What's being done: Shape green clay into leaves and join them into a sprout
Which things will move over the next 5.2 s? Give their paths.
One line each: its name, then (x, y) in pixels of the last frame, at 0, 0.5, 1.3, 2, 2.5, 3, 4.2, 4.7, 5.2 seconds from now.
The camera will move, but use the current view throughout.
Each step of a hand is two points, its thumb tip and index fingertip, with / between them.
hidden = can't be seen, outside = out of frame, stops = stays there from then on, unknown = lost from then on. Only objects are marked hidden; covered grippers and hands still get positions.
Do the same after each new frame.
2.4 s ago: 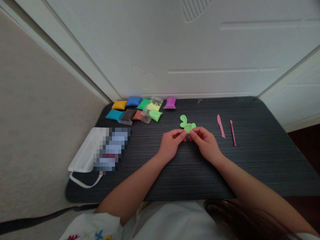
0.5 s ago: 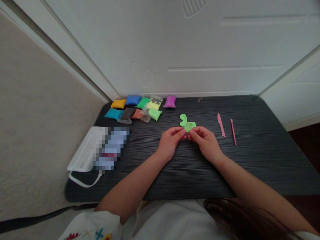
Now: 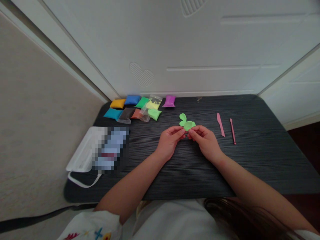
small piece of light green clay: (188, 126) (188, 125) (187, 125) (187, 127) (187, 128) (187, 130) (187, 134) stops

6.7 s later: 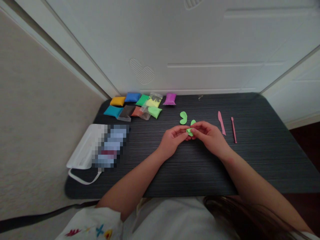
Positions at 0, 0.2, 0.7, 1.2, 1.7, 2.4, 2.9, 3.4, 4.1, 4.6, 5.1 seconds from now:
small piece of light green clay: (190, 132) (192, 132) (196, 125) (189, 131) (187, 133) (186, 130) (181, 131) (184, 128) (186, 132) (188, 133) (187, 134)
right hand: (192, 131)/(190, 128) (192, 132)/(192, 128) (204, 123)/(205, 118) (193, 132)/(191, 129) (192, 132)/(191, 129) (194, 132)/(189, 130) (193, 134)/(188, 129) (195, 133)/(190, 128) (190, 137)/(184, 129) (189, 136)/(190, 135) (188, 136)/(190, 131)

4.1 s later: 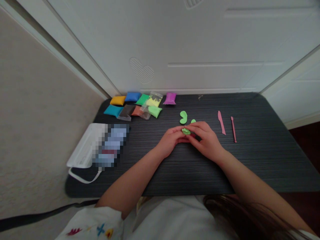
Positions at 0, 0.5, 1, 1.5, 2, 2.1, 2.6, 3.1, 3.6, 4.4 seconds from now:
small piece of light green clay: (186, 131) (188, 132) (187, 134) (190, 134) (184, 130) (184, 130) (176, 128) (180, 132) (182, 132) (173, 132)
left hand: (188, 134)/(194, 130) (187, 129)/(194, 129) (187, 129)/(193, 127) (189, 133)/(195, 133) (187, 130)/(191, 124) (187, 131)/(191, 123) (184, 127)/(185, 128) (182, 136)/(186, 125) (184, 129)/(185, 117) (175, 120)/(180, 125)
right hand: (190, 136)/(184, 128) (190, 136)/(190, 134) (189, 136)/(190, 130) (189, 136)/(191, 127) (194, 132)/(192, 127) (195, 131)/(192, 127) (194, 132)/(191, 128) stops

